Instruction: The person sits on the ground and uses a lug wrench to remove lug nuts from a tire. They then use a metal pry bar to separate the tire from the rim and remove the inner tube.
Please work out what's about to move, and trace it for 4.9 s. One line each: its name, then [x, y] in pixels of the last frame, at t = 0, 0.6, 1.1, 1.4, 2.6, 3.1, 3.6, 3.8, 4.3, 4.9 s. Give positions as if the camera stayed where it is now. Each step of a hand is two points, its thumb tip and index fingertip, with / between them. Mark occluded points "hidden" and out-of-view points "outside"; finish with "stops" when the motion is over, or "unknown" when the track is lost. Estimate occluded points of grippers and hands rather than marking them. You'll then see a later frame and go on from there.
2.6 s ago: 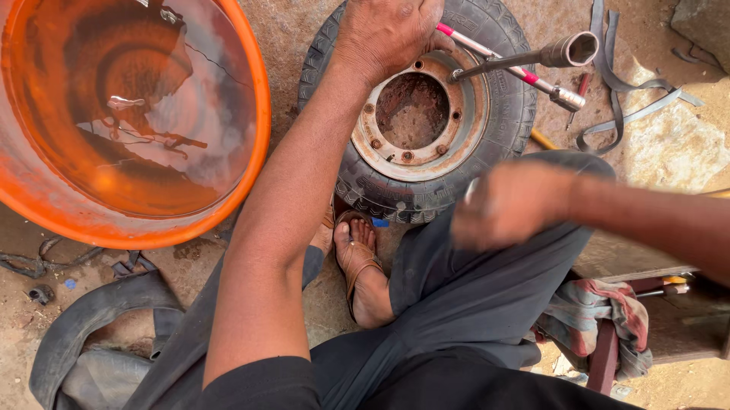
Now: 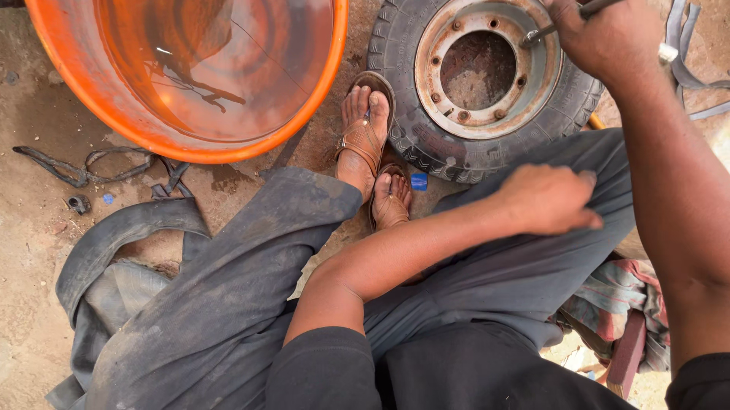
metal cross lug wrench with pink bands: [584, 14] outside outside outside outside outside outside outside outside outside
left hand: [603, 223]/[589, 172] outside outside outside [429, 29]/[403, 14] outside [465, 11]/[436, 4] [457, 11]/outside [464, 22]/[437, 15] [549, 118]/[526, 100]
right hand: [554, 6]/[572, 9] outside [473, 8]/outside outside outside outside outside outside outside outside

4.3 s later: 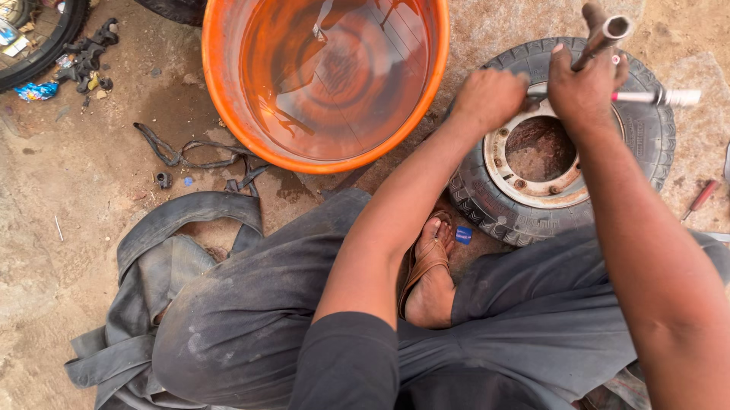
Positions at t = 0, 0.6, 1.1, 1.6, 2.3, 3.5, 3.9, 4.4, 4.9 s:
metal cross lug wrench with pink bands: [576, 91] [565, 79] [563, 96] [569, 78] [561, 89] [528, 152] [530, 137] [527, 149] [523, 148]
left hand: [530, 110]/[507, 100] [596, 206]/[576, 186] [600, 308]/[592, 277] [579, 231]/[546, 198] [506, 57]/[494, 66] [482, 152]/[459, 139] [488, 161]/[458, 158] [585, 185]/[566, 176] [489, 108]/[489, 99]
right hand: [560, 54]/[591, 3] [538, 83]/[529, 73] [538, 68]/[545, 53] [551, 63]/[583, 49] [535, 78]/[554, 76] [513, 182]/[540, 139] [539, 101]/[554, 69] [530, 127]/[548, 114] [515, 136]/[510, 132]

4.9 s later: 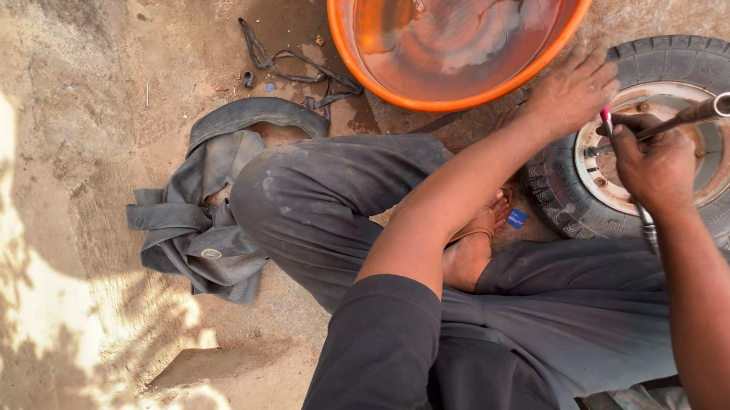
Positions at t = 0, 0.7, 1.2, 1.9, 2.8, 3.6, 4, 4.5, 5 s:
metal cross lug wrench with pink bands: [625, 146] [636, 135] [642, 133] [625, 146] [647, 141] [676, 184] [703, 192] [656, 199] [667, 179]
left hand: [606, 92]/[609, 84] [593, 163]/[585, 95] [616, 180]/[594, 130] [632, 312]/[645, 278] [632, 238]/[614, 215] [606, 171]/[596, 147] [611, 180]/[603, 159] [687, 172]/[679, 131] [683, 184]/[660, 150]
right hand: [622, 130]/[616, 126] [606, 135]/[623, 110] [636, 103]/[667, 79] [620, 121]/[634, 107] [629, 120]/[633, 139] [663, 165]/[670, 179] [688, 177]/[695, 190] unknown

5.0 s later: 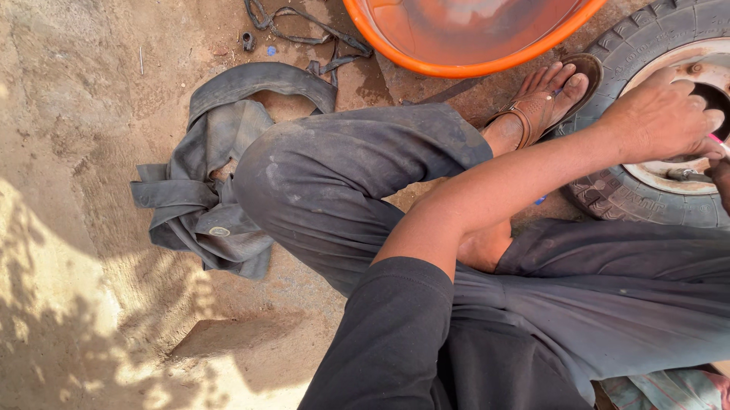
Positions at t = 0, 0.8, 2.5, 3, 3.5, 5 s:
metal cross lug wrench with pink bands: [716, 154] outside outside outside outside hidden
left hand: outside/[713, 120] [717, 161]/[687, 133] unknown
right hand: [667, 153]/[688, 164] [710, 169]/outside outside outside outside outside

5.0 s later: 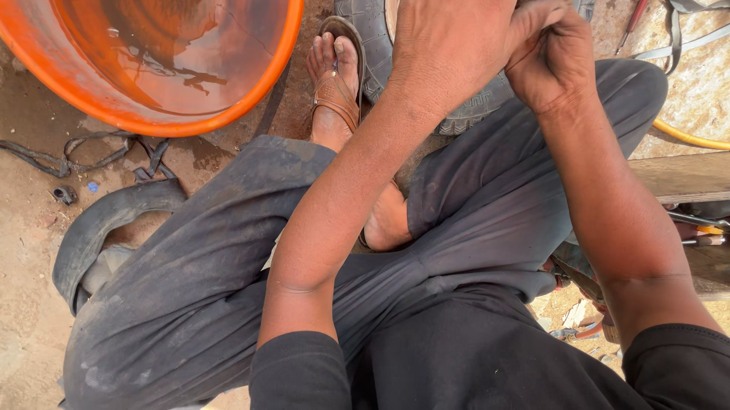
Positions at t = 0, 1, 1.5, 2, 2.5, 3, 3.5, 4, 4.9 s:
metal cross lug wrench with pink bands: hidden [517, 33] [502, 21] [518, 27] [541, 16] [523, 8] [509, 39] [516, 54] [518, 22]
left hand: [540, 18]/[503, 5] [466, 29]/[450, 20] [456, 33]/[440, 23] [481, 48]/[475, 31] outside outside [472, 44]/[434, 13] [479, 74]/[433, 67] [511, 114]/[467, 93]
right hand: outside [617, 22]/[568, 30] [498, 58]/[532, 28] [484, 37]/outside outside/[550, 25] [514, 2]/[516, 32] [499, 77]/[548, 40] unknown

